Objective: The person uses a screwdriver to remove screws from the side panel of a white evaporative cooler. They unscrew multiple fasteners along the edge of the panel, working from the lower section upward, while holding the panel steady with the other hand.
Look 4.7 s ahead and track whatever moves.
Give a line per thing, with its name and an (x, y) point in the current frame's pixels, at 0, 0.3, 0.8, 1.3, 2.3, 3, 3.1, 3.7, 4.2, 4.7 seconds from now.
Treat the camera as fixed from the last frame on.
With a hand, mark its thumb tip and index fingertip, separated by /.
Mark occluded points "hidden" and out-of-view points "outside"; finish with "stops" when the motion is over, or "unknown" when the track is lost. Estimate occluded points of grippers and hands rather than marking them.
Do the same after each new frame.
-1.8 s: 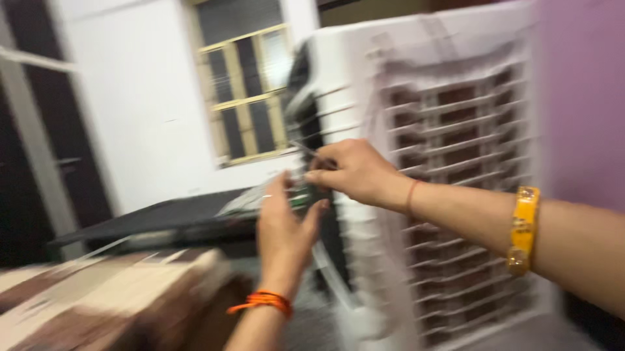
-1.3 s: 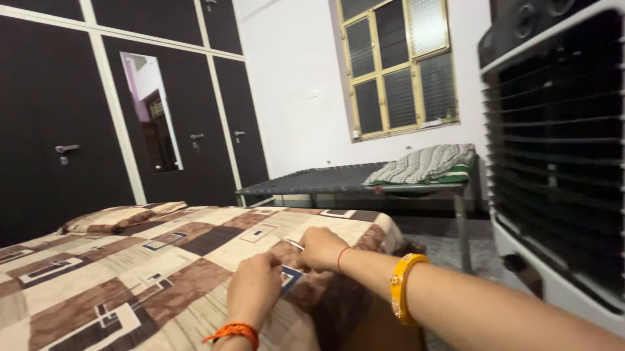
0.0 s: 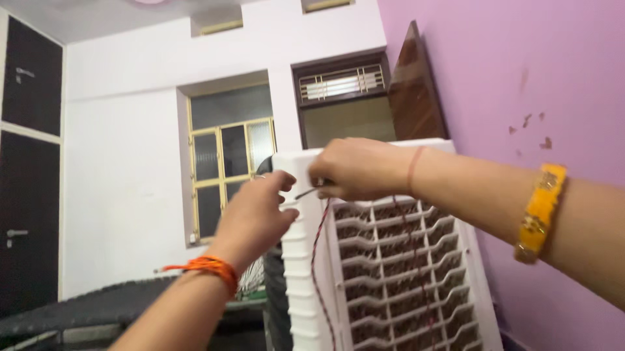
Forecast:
thin metal screwdriver: (311, 190) (363, 155) (359, 157) (354, 161) (350, 163) (338, 167) (348, 162) (341, 126) (356, 161) (350, 165)
left hand: (294, 214)/(289, 185) (333, 196)/(310, 152) (345, 179)/(299, 133) (345, 180)/(304, 137) (345, 188)/(302, 140) (348, 186)/(273, 168) (344, 187)/(270, 168) (347, 183)/(269, 160) (350, 190)/(301, 135) (348, 183)/(268, 155)
right hand: (323, 197)/(325, 189) (381, 148)/(380, 151) (369, 152)/(371, 150) (364, 157)/(368, 151) (358, 163)/(369, 160) (352, 161)/(355, 159) (361, 158)/(366, 157) (354, 121)/(358, 124) (367, 159)/(370, 158) (365, 162)/(368, 162)

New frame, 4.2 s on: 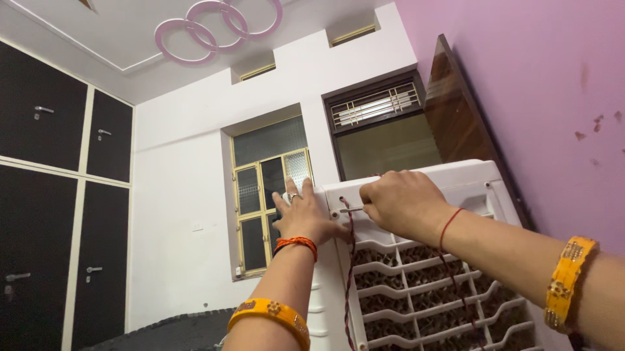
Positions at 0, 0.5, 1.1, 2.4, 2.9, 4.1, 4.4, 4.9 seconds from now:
thin metal screwdriver: (355, 210) (348, 214) (338, 214) (549, 305) (531, 315) (535, 326) stops
left hand: (352, 240)/(303, 180) (350, 232)/(269, 201) (347, 234)/(271, 214) (481, 307)/(486, 303) (493, 321)/(472, 252) (499, 318)/(470, 257) (503, 325)/(469, 256) (506, 330)/(471, 257)
right hand: (367, 208)/(371, 206) (364, 212)/(368, 211) (348, 200)/(350, 195) (571, 313)/(562, 304) (571, 316)/(548, 309) (556, 328)/(555, 323) (549, 338)/(546, 337) (563, 345)/(564, 344)

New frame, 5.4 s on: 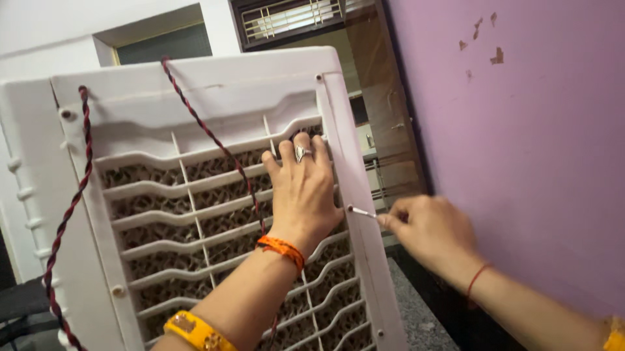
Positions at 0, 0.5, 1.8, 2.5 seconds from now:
right hand: (381, 221)/(392, 226) (376, 229)/(374, 249) (380, 236)/(375, 224) (377, 230)/(374, 232)

